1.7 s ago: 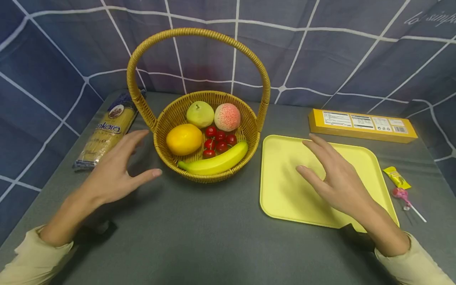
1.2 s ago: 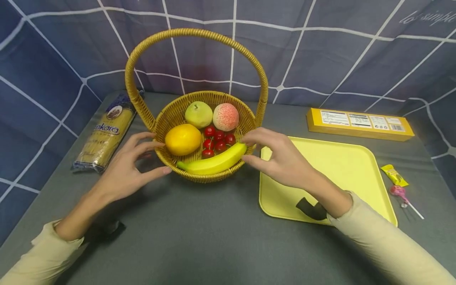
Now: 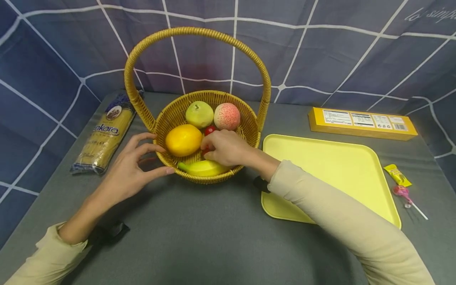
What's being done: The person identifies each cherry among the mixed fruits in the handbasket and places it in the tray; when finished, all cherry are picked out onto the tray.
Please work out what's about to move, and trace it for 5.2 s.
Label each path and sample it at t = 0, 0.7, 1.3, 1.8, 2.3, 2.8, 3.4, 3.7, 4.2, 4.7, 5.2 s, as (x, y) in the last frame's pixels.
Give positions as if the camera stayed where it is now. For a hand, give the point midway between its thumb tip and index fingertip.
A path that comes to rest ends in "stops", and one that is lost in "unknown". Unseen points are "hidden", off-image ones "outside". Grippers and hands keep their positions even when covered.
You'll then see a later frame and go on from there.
dark red cherry: hidden hidden (210, 150) (262, 141) (289, 144) (288, 149) (282, 146) stops
right hand: (201, 154) (203, 155) (208, 151) (260, 144) (288, 145) (288, 150) (283, 146) (260, 152) (224, 141) (217, 143) (216, 144)

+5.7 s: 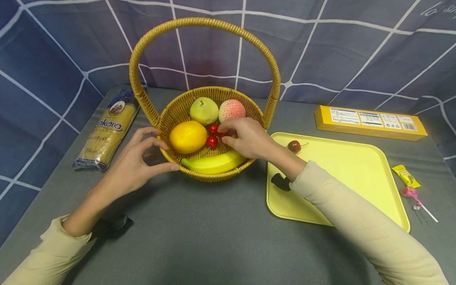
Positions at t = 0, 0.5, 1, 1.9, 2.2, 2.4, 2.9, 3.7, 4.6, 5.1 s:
dark red cherry: (226, 136) (227, 132) (244, 135) (308, 147) (313, 151) stops
right hand: (219, 136) (218, 132) (239, 135) (304, 146) (310, 151) (310, 151) (315, 144) (271, 154) (229, 134) (225, 138)

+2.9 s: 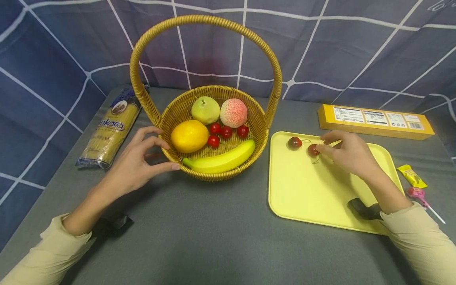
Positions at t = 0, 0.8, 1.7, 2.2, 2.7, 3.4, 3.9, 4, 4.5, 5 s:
dark red cherry: (242, 131) (242, 131) (242, 131) (239, 133) (236, 136) hidden hidden hidden (236, 131) (273, 140)
right hand: (318, 143) (273, 154) (230, 133) (226, 138) (230, 140) (225, 142) (221, 136) (221, 135) (229, 131) (269, 141)

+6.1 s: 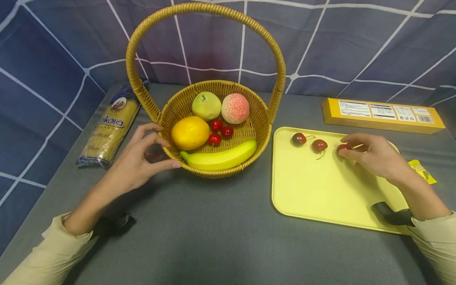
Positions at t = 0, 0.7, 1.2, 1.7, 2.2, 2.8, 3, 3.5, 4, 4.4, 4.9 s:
dark red cherry: (227, 131) (227, 131) (227, 131) (227, 131) (227, 131) (227, 134) (228, 134) (228, 134) (227, 131) (241, 132) (282, 142)
right hand: (341, 148) (340, 142) (308, 149) (257, 148) (226, 134) (220, 137) (220, 140) (220, 139) (218, 135) (232, 135) (276, 144)

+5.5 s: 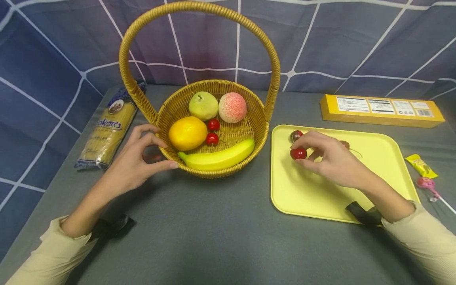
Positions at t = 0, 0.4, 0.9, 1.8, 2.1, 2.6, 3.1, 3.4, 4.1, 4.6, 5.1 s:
dark red cherry: (299, 154) (301, 161) (303, 162) stops
right hand: (294, 158) (298, 164) (301, 167) (293, 154) (269, 147) (219, 140) (208, 137) (208, 137) (206, 137) (209, 133) (213, 133)

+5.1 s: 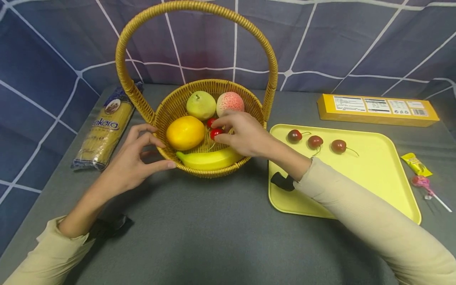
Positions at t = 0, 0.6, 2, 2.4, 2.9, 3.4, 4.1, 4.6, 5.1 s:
bright red cherry: (217, 135) (240, 136) (322, 166) (317, 167) (317, 167) hidden hidden hidden hidden
bright red cherry: (211, 123) (211, 123) (211, 123) (211, 123) (211, 123) (211, 123) (211, 123) (211, 123) (214, 139)
right hand: (211, 133) (235, 138) (320, 165) (321, 164) (316, 156) (273, 156) (212, 129) (208, 133) (208, 140)

